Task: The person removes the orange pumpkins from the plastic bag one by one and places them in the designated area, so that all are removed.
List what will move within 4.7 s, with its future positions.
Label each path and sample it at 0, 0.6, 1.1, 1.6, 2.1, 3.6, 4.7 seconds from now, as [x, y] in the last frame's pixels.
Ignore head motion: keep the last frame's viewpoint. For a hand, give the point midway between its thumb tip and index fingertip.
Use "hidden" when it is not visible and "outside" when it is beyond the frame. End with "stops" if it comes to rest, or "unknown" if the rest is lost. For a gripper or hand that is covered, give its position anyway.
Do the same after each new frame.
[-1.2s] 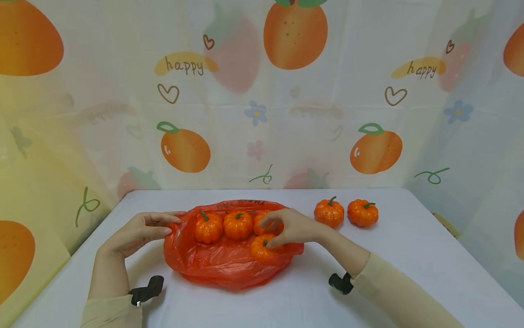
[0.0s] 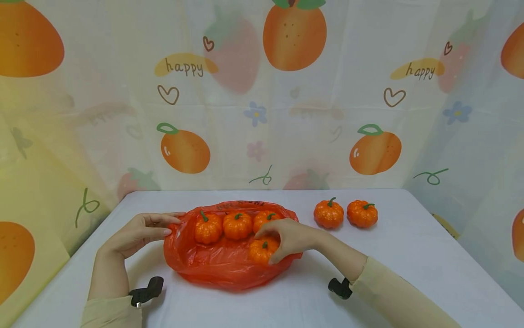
small orange pumpkin: [264, 251] [262, 247] [263, 239] [266, 225] [274, 214] [321, 191] [368, 186]
right hand: [256, 250] [254, 245] [254, 236] [257, 222] [264, 212] [310, 187] [357, 180]

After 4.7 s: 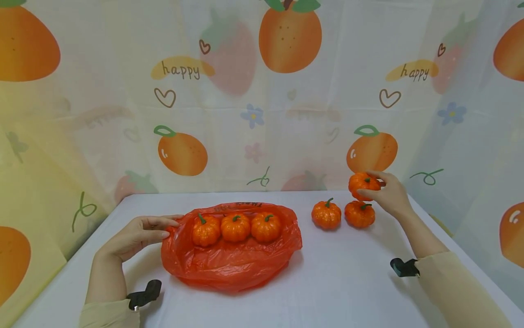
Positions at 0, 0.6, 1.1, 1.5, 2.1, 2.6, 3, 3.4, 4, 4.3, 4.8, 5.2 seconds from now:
small orange pumpkin: [364, 186] [385, 192] [389, 199] [390, 204] [389, 211] stops
right hand: [354, 180] [376, 183] [381, 191] [381, 196] [381, 203] [381, 204] [380, 204] [380, 204] [385, 194] [387, 188] [385, 172] [363, 156]

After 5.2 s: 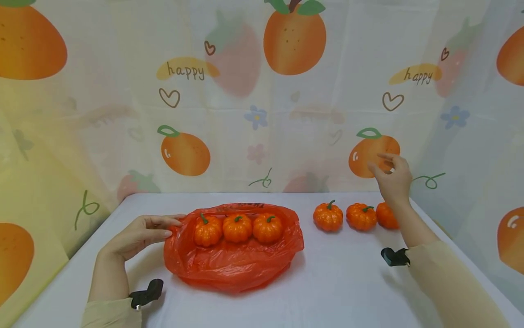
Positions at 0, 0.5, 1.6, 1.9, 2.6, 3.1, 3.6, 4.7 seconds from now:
right hand: [365, 158] [317, 144] [224, 164] [210, 179] [199, 206] [200, 217] [199, 219] [196, 224]

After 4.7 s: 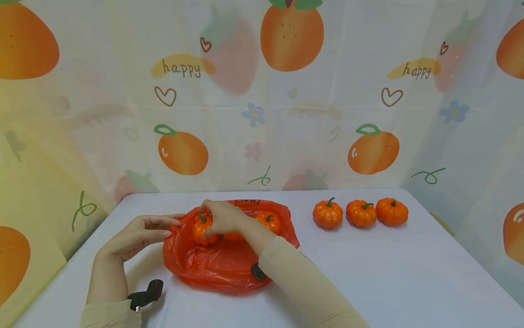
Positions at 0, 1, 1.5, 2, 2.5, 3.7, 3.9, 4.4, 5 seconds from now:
small orange pumpkin: [206, 230] [204, 226] [204, 224] [206, 222] [208, 210] [226, 183] [230, 180] [247, 177] [262, 183]
right hand: [195, 224] [194, 224] [196, 223] [198, 220] [200, 209] [217, 182] [222, 180] [238, 176] [254, 181]

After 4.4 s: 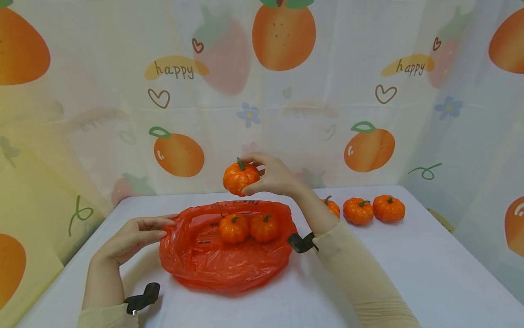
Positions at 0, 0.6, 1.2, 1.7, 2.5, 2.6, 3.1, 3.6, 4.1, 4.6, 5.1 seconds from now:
small orange pumpkin: [242, 178] [258, 183] [278, 187] [292, 195] [321, 204] [323, 205] [332, 210] [332, 221] [334, 229] [335, 237] [335, 240]
right hand: [233, 177] [249, 181] [269, 186] [282, 193] [311, 202] [313, 203] [323, 209] [324, 219] [327, 228] [328, 236] [327, 239]

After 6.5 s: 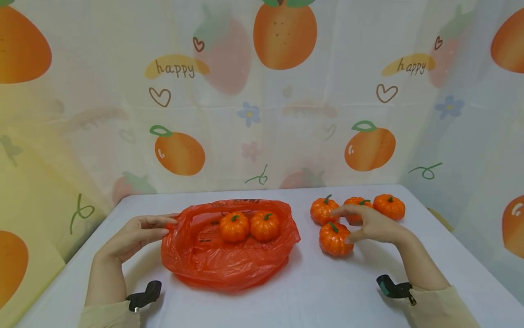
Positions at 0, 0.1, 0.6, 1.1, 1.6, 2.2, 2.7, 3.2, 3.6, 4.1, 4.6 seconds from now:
right hand: [330, 227] [327, 223] [301, 200] [268, 179] [243, 184] [226, 196] [218, 210] [218, 216] [220, 221] [222, 224] [223, 224]

